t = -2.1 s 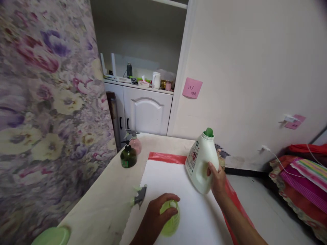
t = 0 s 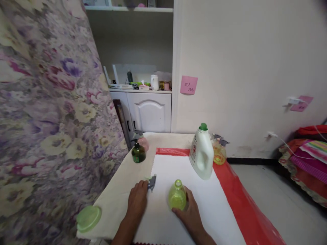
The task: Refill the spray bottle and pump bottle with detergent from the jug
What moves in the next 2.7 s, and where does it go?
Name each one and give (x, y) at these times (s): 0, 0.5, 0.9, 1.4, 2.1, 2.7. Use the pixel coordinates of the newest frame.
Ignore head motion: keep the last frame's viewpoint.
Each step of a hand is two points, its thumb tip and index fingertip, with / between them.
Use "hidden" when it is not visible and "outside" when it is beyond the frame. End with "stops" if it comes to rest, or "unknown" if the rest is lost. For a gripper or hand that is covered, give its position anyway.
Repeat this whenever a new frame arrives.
yellow-green spray bottle: (177, 197) (177, 194) (177, 195) (177, 194) (180, 204) (185, 229)
grey trigger spray head: (151, 182) (149, 159) (162, 157) (173, 165) (173, 178) (170, 188)
left hand: (143, 190)/(149, 185) (153, 169)/(151, 164) (171, 168)/(167, 161) (181, 173)/(175, 165) (181, 189)/(177, 179) (182, 208)/(178, 196)
right hand: (176, 209)/(183, 187) (176, 209)/(182, 186) (176, 209)/(182, 185) (176, 209)/(182, 185) (179, 221)/(183, 190) outside/(190, 208)

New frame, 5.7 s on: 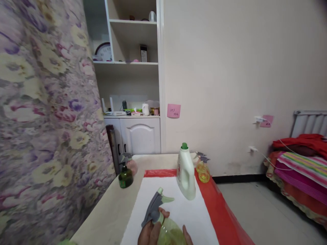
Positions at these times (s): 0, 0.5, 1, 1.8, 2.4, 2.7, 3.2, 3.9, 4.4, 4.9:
yellow-green spray bottle: hidden hidden (169, 244) outside outside outside outside outside outside (170, 244)
grey trigger spray head: hidden hidden (154, 207) (157, 208) (158, 209) (158, 209) (158, 212) (158, 213) (160, 212) (161, 210)

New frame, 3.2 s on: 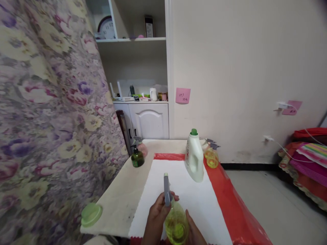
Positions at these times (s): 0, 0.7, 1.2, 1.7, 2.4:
yellow-green spray bottle: (176, 224) (176, 227) (177, 223) (178, 217) (175, 197)
grey trigger spray head: (167, 190) (167, 191) (169, 191) (170, 188) (171, 175)
left hand: (171, 201)/(173, 195) (170, 204)/(174, 195) (173, 204)/(175, 195) (173, 202)/(175, 192) (175, 184)/(174, 178)
right hand: (184, 206)/(169, 210) (184, 206)/(167, 213) (182, 208)/(166, 214) (183, 200)/(169, 200) (182, 204)/(184, 197)

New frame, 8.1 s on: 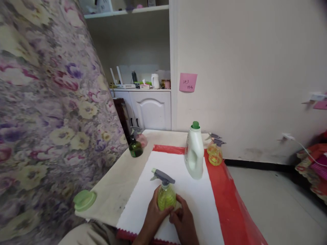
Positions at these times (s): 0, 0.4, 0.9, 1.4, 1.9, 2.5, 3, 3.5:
grey trigger spray head: (163, 177) (166, 179) (169, 178) (169, 177) (168, 179) (165, 176) (166, 177) (170, 176)
left hand: (171, 205)/(163, 185) (171, 207)/(164, 185) (172, 209)/(163, 186) (170, 203)/(165, 184) (170, 207)/(164, 185) (170, 204)/(163, 183) (167, 203)/(161, 184) (162, 199)/(164, 186)
right hand: (172, 213)/(175, 197) (171, 212)/(176, 197) (172, 211)/(177, 197) (171, 213)/(177, 198) (171, 214)/(176, 199) (171, 210)/(175, 195) (167, 210)/(176, 192) (166, 204)/(178, 188)

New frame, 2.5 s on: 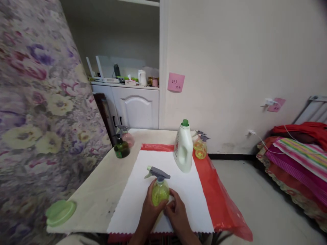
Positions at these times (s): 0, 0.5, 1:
left hand: (164, 199)/(155, 180) (162, 198)/(154, 181) (156, 195)/(157, 183)
right hand: (166, 204)/(168, 190) (161, 204)/(169, 187) (161, 199)/(171, 182)

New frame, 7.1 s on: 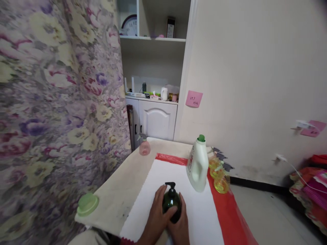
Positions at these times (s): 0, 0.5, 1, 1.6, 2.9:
left hand: (172, 207)/(167, 187) (171, 196)/(175, 189) (171, 201)/(173, 192) (172, 199)/(171, 192) (171, 196)/(168, 190)
right hand: (168, 212)/(180, 195) (165, 220)/(176, 194) (164, 221)/(175, 196) (164, 223)/(175, 197) (163, 226)/(174, 196)

